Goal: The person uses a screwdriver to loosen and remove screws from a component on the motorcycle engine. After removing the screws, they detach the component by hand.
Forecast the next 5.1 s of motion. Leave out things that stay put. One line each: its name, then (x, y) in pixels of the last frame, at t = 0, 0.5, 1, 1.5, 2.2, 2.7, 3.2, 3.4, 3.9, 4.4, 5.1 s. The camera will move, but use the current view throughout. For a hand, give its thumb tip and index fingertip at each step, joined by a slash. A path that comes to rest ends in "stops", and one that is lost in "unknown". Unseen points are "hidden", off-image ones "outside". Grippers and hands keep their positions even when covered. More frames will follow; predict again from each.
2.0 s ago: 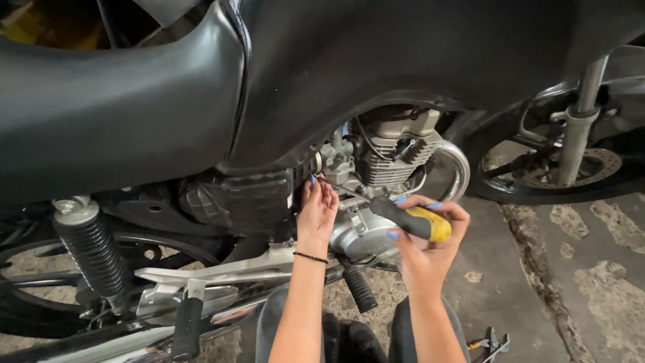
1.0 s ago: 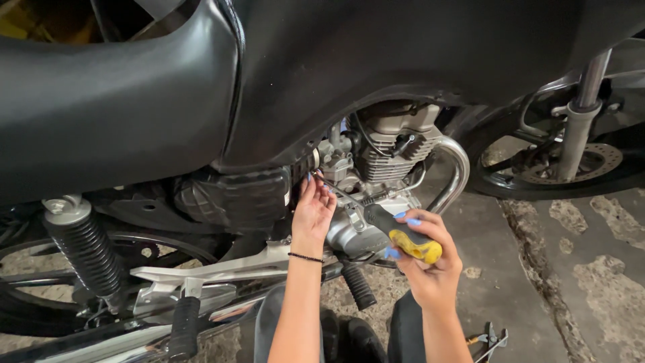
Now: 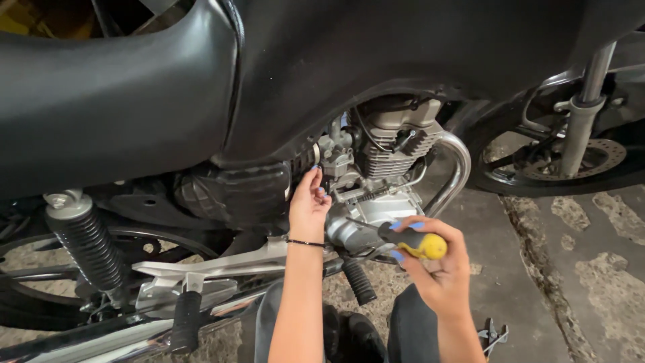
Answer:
yellow and grey screwdriver: (392, 234) (415, 238) (412, 236) (423, 236) (430, 244) (341, 172) (337, 167) (335, 167) (356, 236) (330, 225) (310, 229)
left hand: (315, 169)/(316, 172) (319, 172)/(321, 178) (319, 167)/(313, 180) (325, 167)/(314, 184) (314, 177)/(309, 170) (324, 185)/(310, 173) (326, 192)/(321, 175) (324, 192)/(318, 177) (323, 201)/(320, 191) (333, 179)/(340, 210) (315, 183)/(338, 187)
right hand: (400, 250)/(420, 230) (429, 258)/(448, 240) (424, 258)/(444, 238) (432, 271)/(462, 257) (413, 248)/(437, 230) (335, 178)/(334, 139) (328, 173)/(321, 139) (330, 171)/(323, 139) (353, 242)/(348, 231) (317, 276)/(333, 268) (288, 284)/(308, 274)

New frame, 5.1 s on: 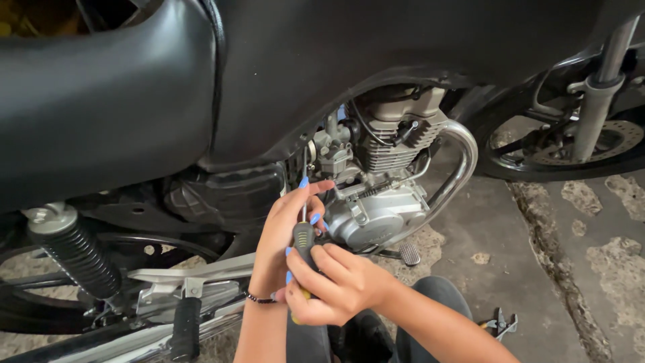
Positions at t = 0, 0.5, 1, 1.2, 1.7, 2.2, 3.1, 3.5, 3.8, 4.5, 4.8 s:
yellow and grey screwdriver: (303, 235) (304, 238) (306, 239) (307, 238) (308, 239) (310, 239) (311, 232) (303, 229) (315, 213) (306, 223) (303, 225)
left hand: (309, 183)/(334, 185) (308, 182)/(335, 187) (309, 183)/(336, 187) (309, 184)/(336, 188) (311, 186)/(337, 187) (312, 186)/(341, 187) (312, 178)/(322, 195) (311, 178)/(302, 199) (319, 170)/(307, 191) (309, 166)/(303, 178) (309, 168)/(302, 180)
right hand: (278, 299)/(301, 287) (277, 302)/(301, 288) (280, 304)/(302, 293) (282, 305)/(305, 291) (282, 304)/(304, 291) (286, 305)/(308, 292) (277, 306)/(300, 301) (268, 314)/(299, 304) (314, 307)/(322, 289) (289, 306)/(285, 319) (268, 321)/(285, 323)

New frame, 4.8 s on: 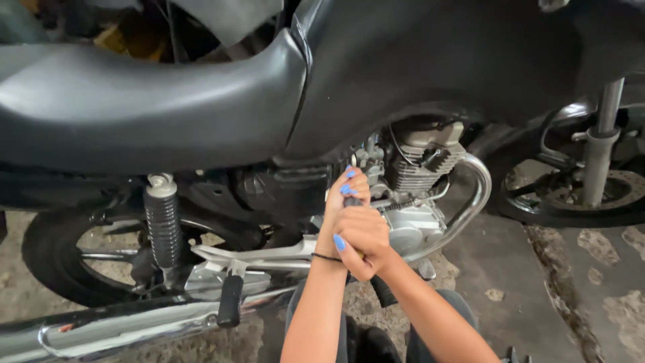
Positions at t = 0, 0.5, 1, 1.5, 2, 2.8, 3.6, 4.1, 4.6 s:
yellow and grey screwdriver: (352, 203) (364, 227) (356, 194) (357, 209) (362, 210) (361, 203) (360, 215) (359, 209) (363, 207)
left hand: (353, 170)/(346, 179) (358, 182)/(378, 194) (347, 188)/(373, 207) (350, 199)/(355, 212) (355, 193)/(359, 221) (353, 216)/(364, 226) (352, 205)/(377, 210) (349, 200)/(374, 206) (353, 202)/(373, 198)
right hand: (338, 240)/(343, 254) (341, 241)/(370, 239) (360, 236)/(349, 255) (333, 271)/(340, 257) (334, 282)/(367, 263) (327, 265)/(349, 249) (368, 258)/(350, 244) (364, 252)/(353, 244) (362, 252)/(356, 244)

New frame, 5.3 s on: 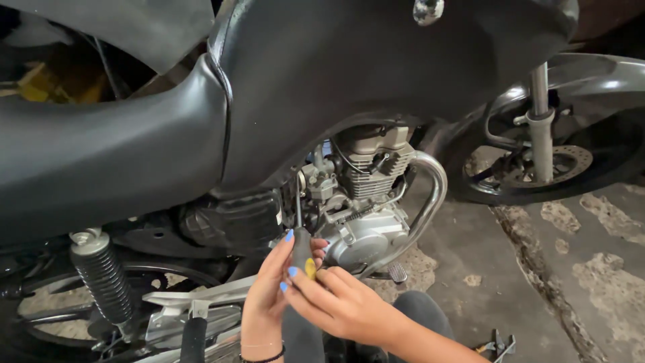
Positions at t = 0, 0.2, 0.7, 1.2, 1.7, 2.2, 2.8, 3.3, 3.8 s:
yellow and grey screwdriver: (301, 242) (300, 242) (301, 239) (300, 237) (303, 234) (309, 235) stops
left hand: (293, 236)/(315, 242) (289, 235)/(309, 236) (290, 235)/(311, 233) (288, 234)/(310, 224) (292, 234)/(304, 216) (300, 237)/(314, 220) (295, 243)/(306, 232) (303, 241)/(309, 227) (300, 239)/(313, 222)
right hand: (302, 298)/(291, 285) (301, 298)/(282, 291) (299, 296)/(280, 296) (301, 294)/(288, 286) (290, 295)/(294, 281) (307, 277)/(298, 274) (304, 279)/(297, 269) (310, 274)/(305, 269) (310, 277)/(301, 270)

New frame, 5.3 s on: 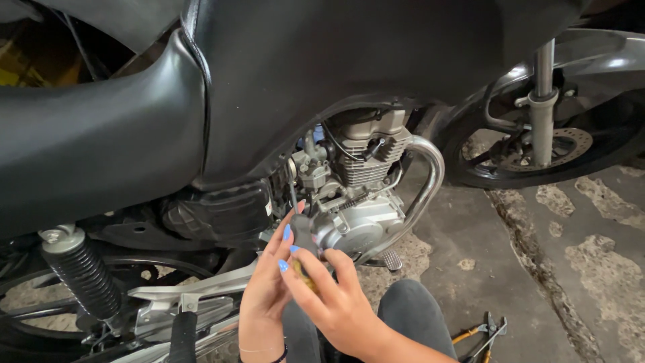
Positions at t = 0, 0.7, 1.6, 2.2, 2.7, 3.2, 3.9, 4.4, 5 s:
yellow and grey screwdriver: (300, 228) (297, 225) (301, 229) (329, 243) (395, 226) (406, 201) (404, 193) (405, 192) (394, 187)
left hand: (290, 234)/(302, 208) (288, 243)/(293, 216) (292, 243)/(301, 215) (312, 221)/(328, 206) (364, 204)/(361, 184) (374, 188)/(369, 177) (371, 182)/(367, 173) (371, 182)/(367, 170) (364, 177)/(362, 167)
right hand: (302, 280)/(290, 267) (305, 278)/(289, 261) (304, 279)/(296, 269) (348, 298)/(334, 286) (411, 251)/(427, 244) (434, 215)/(445, 208) (430, 205)/(440, 196) (429, 205)/(438, 196) (418, 200)/(425, 189)

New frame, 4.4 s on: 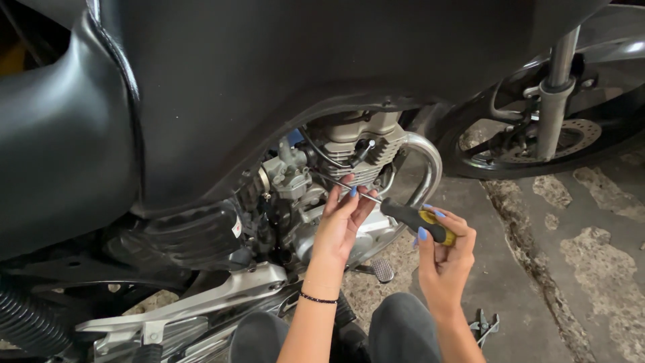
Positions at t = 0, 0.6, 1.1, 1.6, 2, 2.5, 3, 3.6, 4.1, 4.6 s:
yellow and grey screwdriver: (396, 211) (383, 206) (381, 210) (381, 211) (382, 213) (386, 210) (389, 210) (381, 214) (379, 215) (379, 219)
left hand: (357, 195)/(352, 179) (348, 189)/(346, 176) (344, 188)/(346, 180) (342, 189)/(343, 178) (359, 193)/(364, 193) (380, 209)/(381, 192) (387, 215)/(385, 196) (388, 215)/(391, 200) stops
right hand: (426, 232)/(437, 222) (412, 230)/(422, 216) (397, 252)/(413, 219) (415, 251)/(412, 222) (407, 246)/(422, 216) (410, 242)/(424, 217) (416, 243)/(419, 220) (417, 252)/(408, 228) (402, 254)/(411, 221) (398, 256)/(419, 220)

